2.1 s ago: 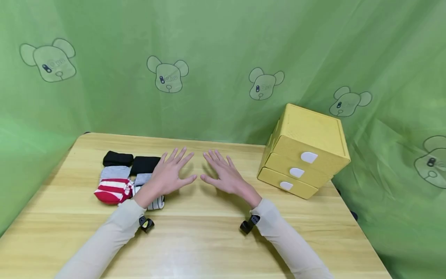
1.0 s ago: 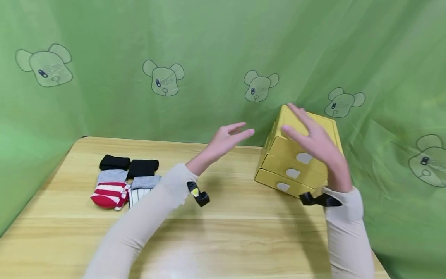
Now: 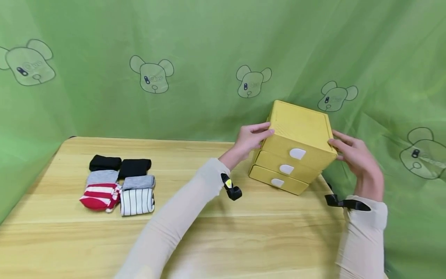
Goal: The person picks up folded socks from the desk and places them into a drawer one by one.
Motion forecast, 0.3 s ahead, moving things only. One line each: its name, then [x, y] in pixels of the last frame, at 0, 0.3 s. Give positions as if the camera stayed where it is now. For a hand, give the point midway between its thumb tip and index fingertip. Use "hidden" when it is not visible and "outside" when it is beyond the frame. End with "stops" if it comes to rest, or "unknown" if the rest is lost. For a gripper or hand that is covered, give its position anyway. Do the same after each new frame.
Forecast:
left hand: [282, 127] [273, 128]

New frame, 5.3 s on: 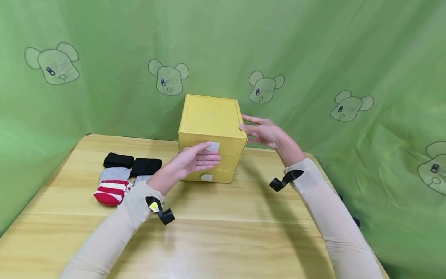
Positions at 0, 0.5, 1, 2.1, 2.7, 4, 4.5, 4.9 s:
yellow drawer with white handle: [213, 145] [212, 147] [212, 151] [212, 161] [211, 167] stops
left hand: [225, 148] [225, 151] [225, 155] [225, 178] [223, 189] [158, 160] [159, 166] [162, 165]

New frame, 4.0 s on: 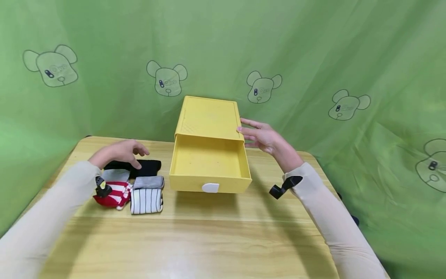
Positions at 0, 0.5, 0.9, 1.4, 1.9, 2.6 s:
folded black socks: [146, 168] [147, 167] [149, 167] [151, 161] [146, 146] [162, 129]
left hand: [158, 161] [159, 166] [161, 165] [163, 158] [158, 144] [174, 127]

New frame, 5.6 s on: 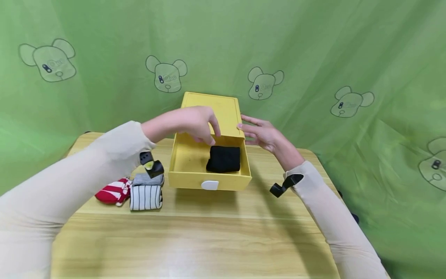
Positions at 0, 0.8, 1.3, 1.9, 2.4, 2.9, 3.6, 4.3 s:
folded gray socks: [148, 180] [148, 180] [148, 180] [149, 179] [150, 177] [152, 172] [145, 153] [140, 132]
left hand: [227, 141] [171, 137] [160, 170] [160, 180] [160, 178] [163, 171] [157, 151] [152, 131]

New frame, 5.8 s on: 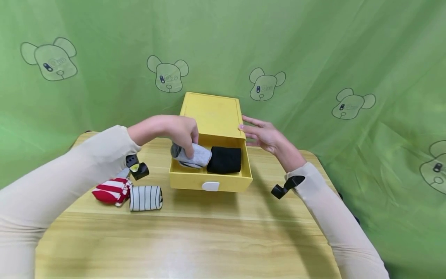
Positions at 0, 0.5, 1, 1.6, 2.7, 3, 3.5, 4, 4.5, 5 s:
yellow drawer with white handle: [210, 166] [210, 166] [210, 166] [210, 166] [210, 166] [210, 166] [211, 165] [210, 163] [210, 160] [211, 153]
left hand: [204, 153] [209, 157] [206, 159] [206, 160] [240, 210] [229, 196] [228, 190] [227, 184] [225, 178] [227, 167]

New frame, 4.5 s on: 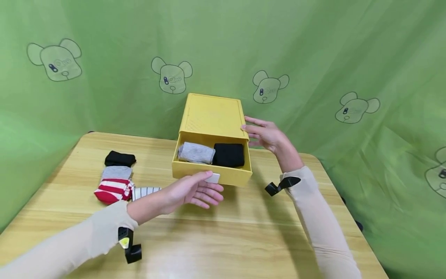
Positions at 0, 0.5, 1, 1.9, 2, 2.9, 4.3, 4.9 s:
yellow drawer with white handle: [213, 162] [214, 155] [214, 148] stops
yellow drawer with white handle: hidden hidden [226, 164] [226, 164] [226, 164] [212, 162] [210, 169] [211, 177]
left hand: [228, 180] [230, 169] [230, 154] [230, 149] [227, 152] [222, 164] [222, 177] [222, 191]

